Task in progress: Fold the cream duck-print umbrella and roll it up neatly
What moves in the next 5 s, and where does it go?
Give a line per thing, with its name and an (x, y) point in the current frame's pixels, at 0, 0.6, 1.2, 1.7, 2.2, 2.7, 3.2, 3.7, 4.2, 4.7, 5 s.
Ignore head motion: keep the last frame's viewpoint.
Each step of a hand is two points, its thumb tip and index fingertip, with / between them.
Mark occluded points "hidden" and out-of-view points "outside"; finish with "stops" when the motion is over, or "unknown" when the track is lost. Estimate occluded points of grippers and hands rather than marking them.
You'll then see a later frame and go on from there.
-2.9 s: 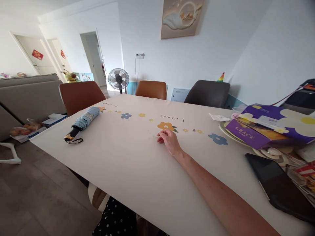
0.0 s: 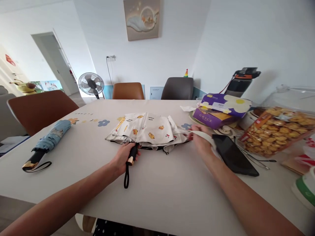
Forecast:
cream duck-print umbrella: (145, 131) (133, 129) (128, 128) (127, 129) (122, 91) (110, 123) (112, 119) (119, 121) (120, 125) (116, 127) (120, 126)
left hand: (136, 143)/(139, 146) (133, 138)/(138, 142) (135, 141)/(135, 140) (134, 139)/(138, 147) (133, 143)/(139, 141) (126, 133)/(130, 125) (118, 127)/(117, 136) (120, 130)/(123, 126) (121, 133)/(128, 130) (103, 119)/(98, 106) (117, 135)/(121, 137)
right hand: (192, 127)/(191, 127) (186, 117)/(183, 116) (139, 136)/(135, 131) (135, 142)/(137, 146) (141, 100)/(142, 99) (124, 120)/(122, 125) (119, 133)/(121, 134) (128, 134)/(130, 136) (132, 136)/(133, 139) (129, 145)/(131, 145) (129, 142)/(131, 143)

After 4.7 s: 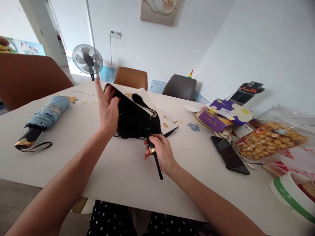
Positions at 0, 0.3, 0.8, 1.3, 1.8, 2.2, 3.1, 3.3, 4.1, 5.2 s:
cream duck-print umbrella: (138, 116) (140, 115) (142, 119) (144, 122) (142, 122) (143, 122) (148, 124) (146, 121) (145, 122) (142, 122)
left hand: (124, 104)/(122, 88) (135, 124)/(140, 127) (151, 131)/(151, 133) (150, 136)/(151, 136) (150, 136)/(152, 136) (151, 136)/(152, 138) (150, 137)/(152, 138) (150, 135)/(154, 137) (152, 135)/(156, 136) (152, 136)/(152, 136)
right hand: (150, 136)/(150, 136) (150, 133)/(152, 135) (149, 136)/(148, 138) (166, 126)/(162, 125) (161, 128)/(158, 123) (156, 126)/(152, 118) (187, 127)/(182, 121) (158, 139)/(151, 135) (156, 135)/(148, 131) (139, 121)/(139, 125)

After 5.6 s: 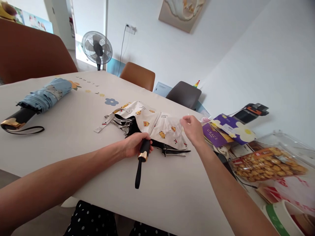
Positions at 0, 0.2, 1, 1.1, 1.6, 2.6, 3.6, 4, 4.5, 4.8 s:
cream duck-print umbrella: (150, 126) (151, 125) (149, 124) (149, 125) (144, 124) (144, 121) (149, 127) (151, 123) (145, 122) (144, 123)
left hand: (150, 139)/(150, 141) (151, 139)/(152, 142) (150, 138)/(151, 141) (150, 139)/(152, 140) (150, 140)/(151, 141) (145, 127)/(147, 135) (153, 136)/(148, 138) (150, 127)/(149, 130) (151, 130)/(151, 137) (151, 131)/(150, 136)
right hand: (180, 119)/(181, 119) (177, 128)/(181, 129) (173, 101)/(176, 103) (166, 103)/(168, 105) (152, 96)/(154, 94) (155, 138)/(150, 128) (179, 140)/(176, 135) (183, 143)/(188, 136) (156, 131)/(161, 113) (163, 121)/(156, 112)

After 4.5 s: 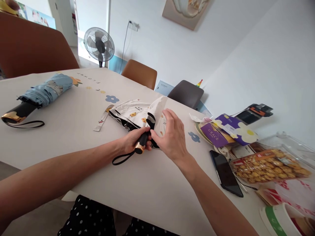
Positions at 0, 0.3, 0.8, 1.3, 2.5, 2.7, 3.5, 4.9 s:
left hand: (150, 128)/(150, 135) (151, 129)/(150, 134) (151, 129)/(150, 134) (147, 131)/(150, 133) (146, 129)/(148, 131) (148, 130)/(150, 133) (154, 132)/(152, 136) (144, 122)/(144, 126)
right hand: (156, 129)/(162, 110) (164, 119)/(156, 110) (168, 102)/(166, 106) (137, 95)/(136, 94) (154, 129)/(150, 125) (153, 132)/(148, 128) (169, 132)/(174, 124) (176, 132)/(175, 126)

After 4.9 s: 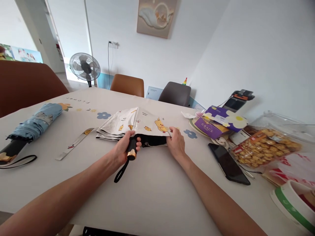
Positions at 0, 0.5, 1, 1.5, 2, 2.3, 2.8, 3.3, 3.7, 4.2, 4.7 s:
cream duck-print umbrella: (135, 126) (142, 127) (138, 126) (135, 129) (137, 131) (140, 129) (138, 128) (139, 129) (140, 128) (144, 128) (138, 125)
left hand: (136, 132)/(137, 137) (141, 136)/(143, 141) (141, 138)/(145, 141) (147, 139)/(145, 144) (145, 138)/(143, 144) (140, 133)/(140, 141) (138, 131)/(144, 139) (142, 135)/(141, 139) (138, 133)/(142, 135) (141, 135)/(143, 141) (138, 134)/(141, 140)
right hand: (169, 135)/(168, 128) (178, 116)/(171, 114) (151, 106)/(145, 112) (135, 113)/(136, 119) (138, 113)/(138, 110) (164, 132)/(165, 129) (159, 144)/(157, 133) (170, 139)/(170, 134) (170, 135)/(168, 138) (175, 128)/(172, 125) (156, 99)/(151, 104)

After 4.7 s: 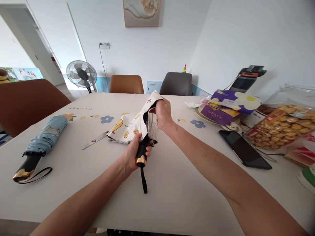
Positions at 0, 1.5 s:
right hand: (155, 94)/(151, 101) (148, 100)/(147, 103)

